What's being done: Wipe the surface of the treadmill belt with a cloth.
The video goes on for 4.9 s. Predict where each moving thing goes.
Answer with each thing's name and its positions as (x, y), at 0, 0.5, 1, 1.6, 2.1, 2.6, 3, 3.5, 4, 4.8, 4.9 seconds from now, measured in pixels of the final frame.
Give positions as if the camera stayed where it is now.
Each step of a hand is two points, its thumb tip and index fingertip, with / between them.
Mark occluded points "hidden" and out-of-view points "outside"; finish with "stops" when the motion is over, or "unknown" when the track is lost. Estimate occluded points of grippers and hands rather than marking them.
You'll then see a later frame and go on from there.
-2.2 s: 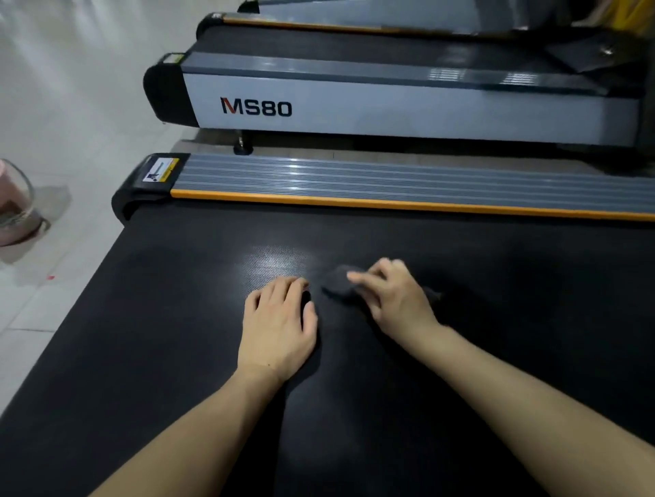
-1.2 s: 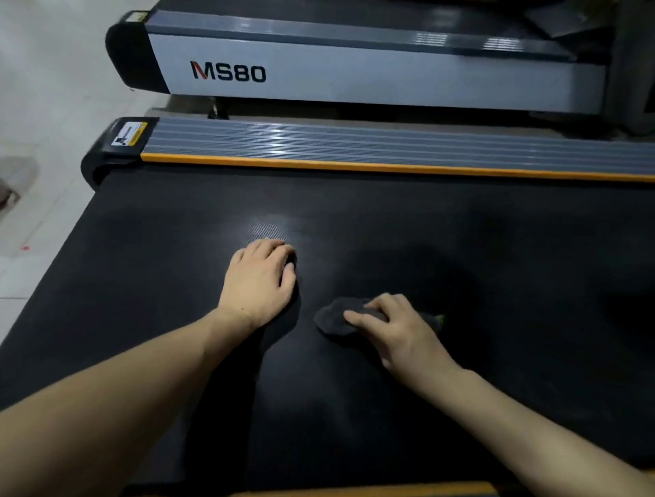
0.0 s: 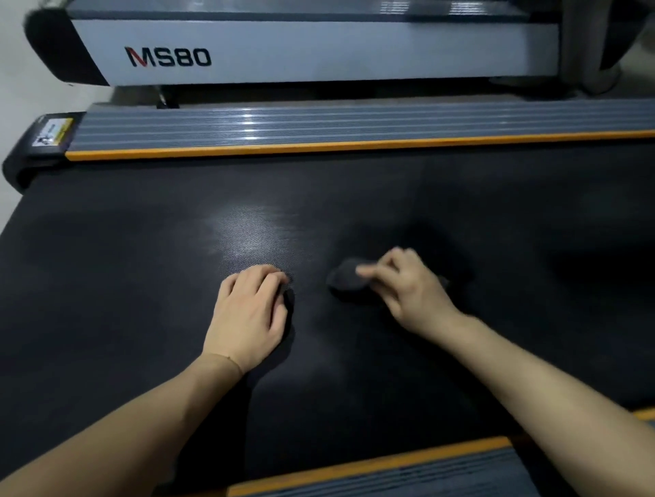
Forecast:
dark gray cloth with green underside: (364, 277) (369, 310) (345, 298) (298, 313) (267, 246) (238, 215) (222, 301) (228, 352) (229, 359) (301, 364) (385, 330)
left hand: (278, 298)/(281, 284) (278, 299)/(281, 286) (274, 303)/(280, 290) (200, 376)/(209, 337) (174, 378)/(197, 341) (160, 363)/(176, 332) (157, 360)/(174, 324) (149, 373)/(168, 327) (147, 420)/(168, 382) (173, 427)/(177, 413) (175, 424)/(176, 415)
right hand: (372, 280)/(362, 267) (374, 324)/(362, 307) (352, 308)/(340, 294) (303, 323)/(294, 311) (265, 252)/(261, 238) (235, 215)/(230, 206) (229, 302)/(215, 291) (234, 364)/(217, 345) (226, 374)/(214, 356) (311, 379)/(308, 361) (387, 348)/(391, 331)

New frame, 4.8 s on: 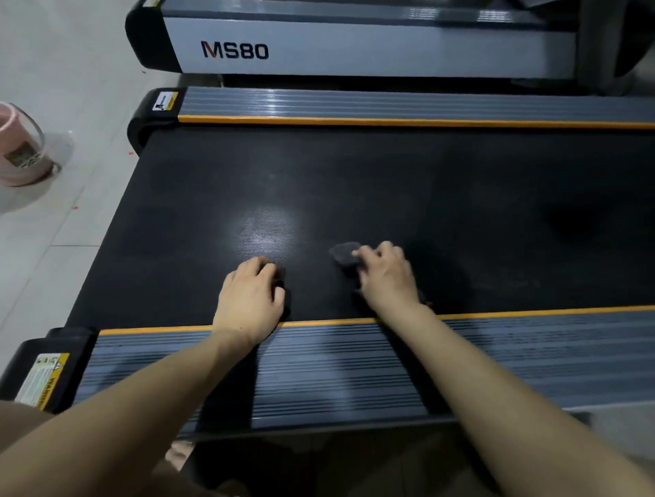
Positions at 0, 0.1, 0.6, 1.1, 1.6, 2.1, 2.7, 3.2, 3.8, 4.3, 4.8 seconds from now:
dark gray cloth with green underside: (356, 260) (416, 244) (409, 252) (348, 272) (294, 287) (295, 212) (278, 195) (268, 158) (245, 177) (230, 156) (213, 145)
left hand: (274, 287)/(273, 282) (274, 286)/(273, 284) (273, 286)/(271, 283) (263, 284)/(262, 281) (249, 281)/(251, 270) (244, 238)/(246, 226) (224, 192)/(227, 179) (221, 181)/(224, 174) (197, 183)/(198, 173) (169, 187)/(173, 184) (145, 191)/(147, 185)
right hand: (363, 270)/(361, 259) (417, 257)/(420, 246) (412, 267)/(412, 255) (350, 280)/(347, 270) (292, 287)/(287, 276) (298, 210)/(291, 203) (277, 209)/(269, 196) (267, 160)/(263, 154) (245, 181)/(238, 174) (227, 160)/(223, 154) (200, 142)/(198, 139)

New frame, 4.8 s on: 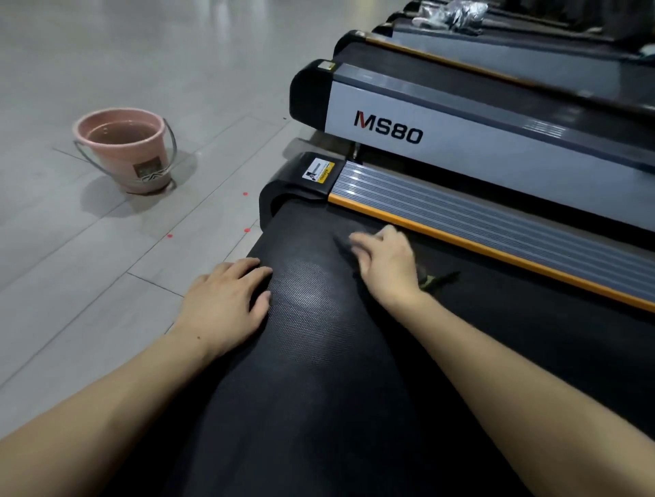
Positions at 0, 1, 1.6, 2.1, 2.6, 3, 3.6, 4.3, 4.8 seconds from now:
dark gray cloth with green underside: (368, 252) (306, 224) (330, 317) (395, 316) (442, 306) (466, 286) (428, 307) (323, 360) (304, 345)
left hand: (268, 293)/(268, 274) (244, 283)/(248, 272) (266, 289)/(265, 277) (338, 329)/(336, 309) (354, 347)/(352, 324) (337, 378)/(338, 348) (284, 399)/(289, 361) (237, 377)/(246, 340) (210, 371)/(223, 328)
right hand: (354, 244)/(351, 236) (295, 228)/(292, 221) (330, 325)/(320, 311) (397, 325)/(389, 309) (432, 310)/(428, 294) (457, 284)/(453, 272) (420, 306)/(415, 292) (319, 373)/(312, 351) (297, 358)/(289, 340)

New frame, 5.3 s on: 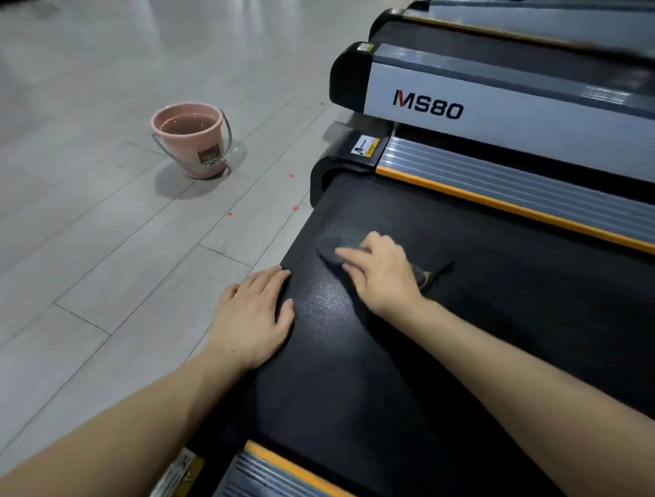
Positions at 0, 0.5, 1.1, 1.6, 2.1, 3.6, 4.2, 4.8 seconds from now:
dark gray cloth with green underside: (353, 256) (346, 227) (350, 292) (433, 318) (500, 320) (508, 496) (444, 457) (347, 399)
left hand: (290, 300)/(286, 274) (289, 300)/(282, 273) (291, 303)/(282, 279) (352, 322)/(350, 299) (402, 358)/(402, 332) (374, 450)/(367, 410) (281, 444)/(282, 410) (224, 424)/(219, 398)
right hand: (347, 262)/(342, 249) (336, 231)/(333, 224) (351, 304)/(342, 290) (429, 328)/(421, 311) (493, 327)/(485, 309) outside (431, 456)/(410, 446) (346, 404)/(325, 393)

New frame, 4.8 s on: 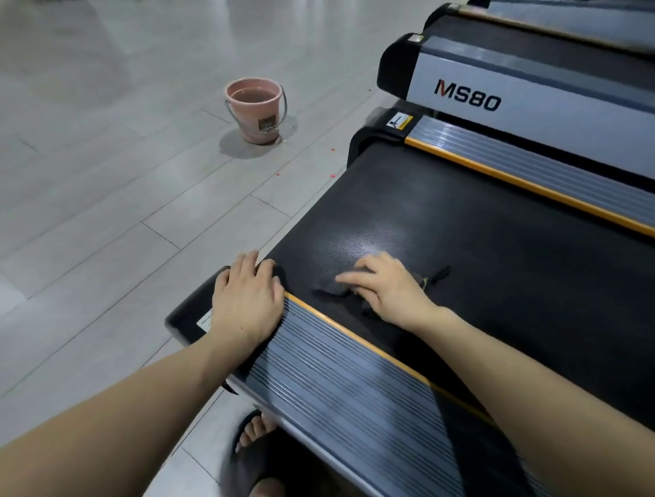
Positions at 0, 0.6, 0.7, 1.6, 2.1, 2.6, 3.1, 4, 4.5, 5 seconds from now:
dark gray cloth with green underside: (354, 283) (342, 232) (343, 217) (321, 221) (333, 283) (368, 313) (425, 345) (494, 359) (523, 279) (495, 373)
left hand: (272, 277)/(268, 268) (270, 280)/(264, 277) (271, 281)/(265, 278) (272, 282)/(267, 284) (272, 281)/(264, 282) (274, 280)/(265, 285) (312, 289)/(304, 283) (410, 324)/(403, 314) (409, 324)/(403, 315) (409, 332)/(415, 319)
right hand: (353, 284)/(339, 278) (339, 233)/(330, 225) (343, 217)/(338, 210) (323, 225)/(313, 217) (336, 290)/(322, 282) (368, 322)/(352, 317) (424, 355)/(406, 348) (492, 367)/(479, 350) (513, 278)/(507, 269) (498, 385)/(481, 365)

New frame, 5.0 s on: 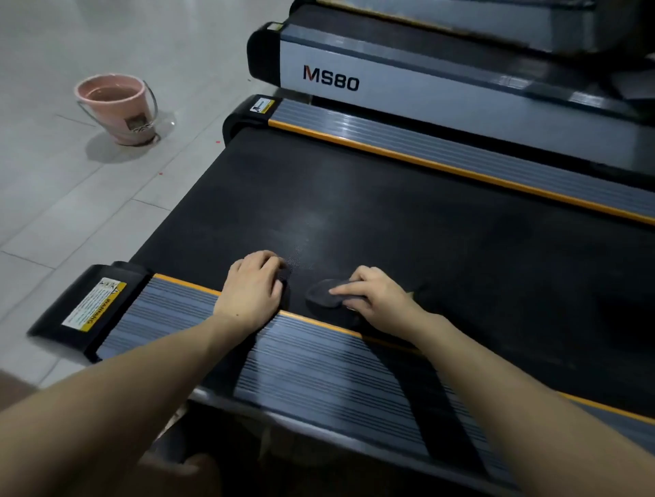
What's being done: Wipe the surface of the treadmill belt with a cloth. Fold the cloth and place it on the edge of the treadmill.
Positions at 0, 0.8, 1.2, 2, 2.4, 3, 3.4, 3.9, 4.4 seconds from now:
dark gray cloth with green underside: (341, 294) (326, 358) (333, 349) (295, 375) (226, 374) (238, 360) (240, 359) (227, 365) (236, 360)
left hand: (274, 281)/(280, 270) (326, 369)/(311, 339) (290, 343)/(298, 333) (239, 337)/(235, 309) (182, 312)/(187, 281) (199, 347)/(187, 334) (203, 359)/(180, 360) (180, 348)/(168, 334) (215, 351)/(219, 313)
right hand: (344, 302)/(330, 291) (333, 340)/(348, 300) (358, 336)/(390, 277) (342, 357)/(366, 351) (281, 357)/(301, 352) (261, 378)/(277, 345) (258, 423)/(262, 406) (256, 418)/(261, 421) (247, 385)/(269, 330)

